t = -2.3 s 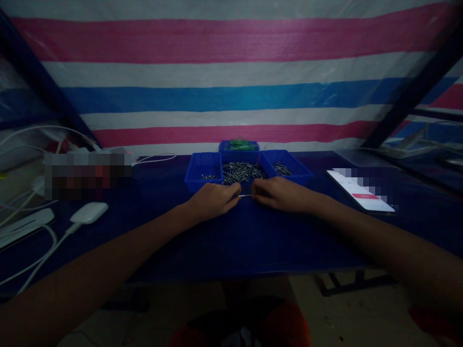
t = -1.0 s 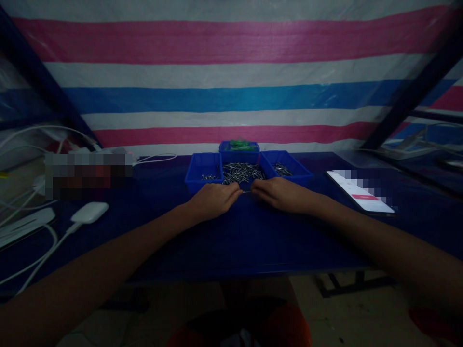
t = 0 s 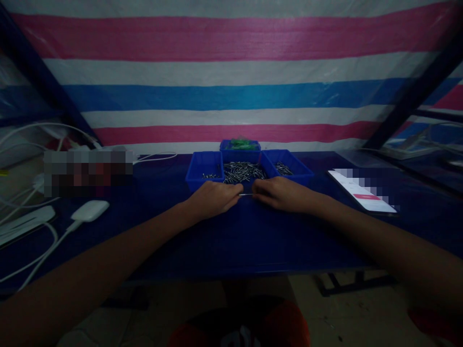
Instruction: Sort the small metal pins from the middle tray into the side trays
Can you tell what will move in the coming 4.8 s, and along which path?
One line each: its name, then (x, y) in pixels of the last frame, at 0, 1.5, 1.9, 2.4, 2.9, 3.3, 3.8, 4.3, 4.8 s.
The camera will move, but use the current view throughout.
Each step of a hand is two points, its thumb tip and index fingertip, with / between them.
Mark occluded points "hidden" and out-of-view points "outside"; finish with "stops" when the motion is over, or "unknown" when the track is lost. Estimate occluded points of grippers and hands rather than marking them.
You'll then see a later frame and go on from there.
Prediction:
small metal pin: hidden hidden hidden hidden (264, 184) (262, 191) (245, 200) (248, 198) (249, 196)
left hand: (238, 197)/(235, 197) (240, 193)/(239, 192) (238, 195)/(236, 194) (237, 196)/(234, 190) (236, 198)/(232, 194) (236, 198)/(232, 195) (239, 202)/(236, 198) (239, 198)/(236, 198) (246, 200)/(248, 196)
right hand: (256, 198)/(256, 198) (256, 193)/(257, 192) (258, 194)/(257, 193) (268, 170)/(268, 170) (267, 177)/(264, 176) (266, 192)/(267, 193) (259, 207)/(251, 208) (261, 199)/(261, 202) (257, 201)/(258, 204)

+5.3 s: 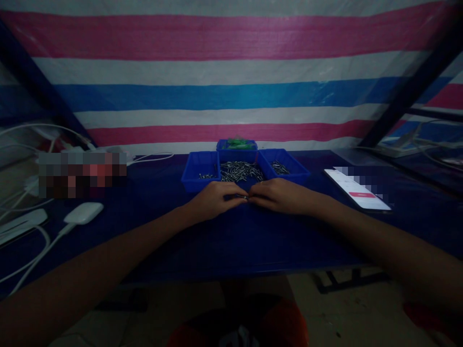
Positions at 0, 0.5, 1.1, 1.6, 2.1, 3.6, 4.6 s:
left hand: (245, 201)/(249, 199) (244, 202)/(249, 200) (240, 201)/(241, 200) (241, 199)/(243, 198) (239, 197)/(237, 198) (239, 196)/(237, 197) (239, 195)/(233, 198)

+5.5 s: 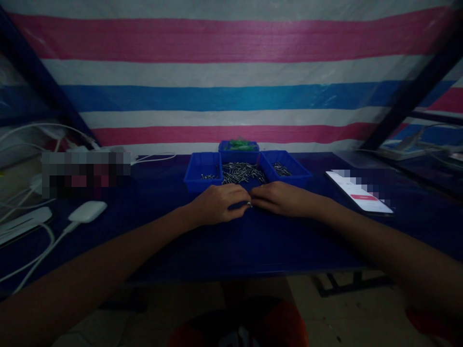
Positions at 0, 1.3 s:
left hand: (246, 206)/(250, 204) (238, 198)/(234, 200)

